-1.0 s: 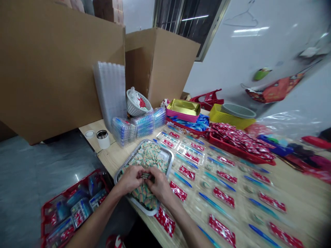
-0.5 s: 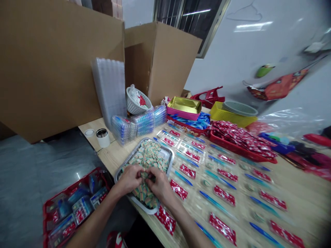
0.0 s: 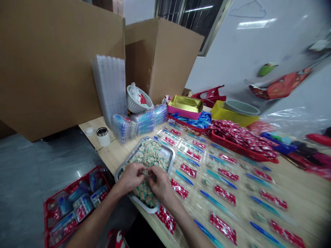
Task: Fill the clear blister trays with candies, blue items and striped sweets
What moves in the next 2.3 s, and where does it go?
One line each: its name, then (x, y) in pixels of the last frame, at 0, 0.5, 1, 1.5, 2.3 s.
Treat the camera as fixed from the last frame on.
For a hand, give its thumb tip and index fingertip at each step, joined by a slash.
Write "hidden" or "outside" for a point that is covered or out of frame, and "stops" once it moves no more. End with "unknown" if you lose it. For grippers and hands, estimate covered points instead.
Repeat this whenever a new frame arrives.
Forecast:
small green and beige wrapped candies: (146, 172) (145, 172) (146, 173) (158, 186) hidden
left hand: (142, 176)/(147, 175) (141, 176)/(146, 176) (141, 176)/(146, 177) (160, 189)/(159, 189) (195, 228)/(207, 231)
right hand: (151, 179)/(145, 173) (149, 172)/(147, 173) (148, 175)/(143, 175) (162, 190)/(160, 190) (208, 212)/(204, 214)

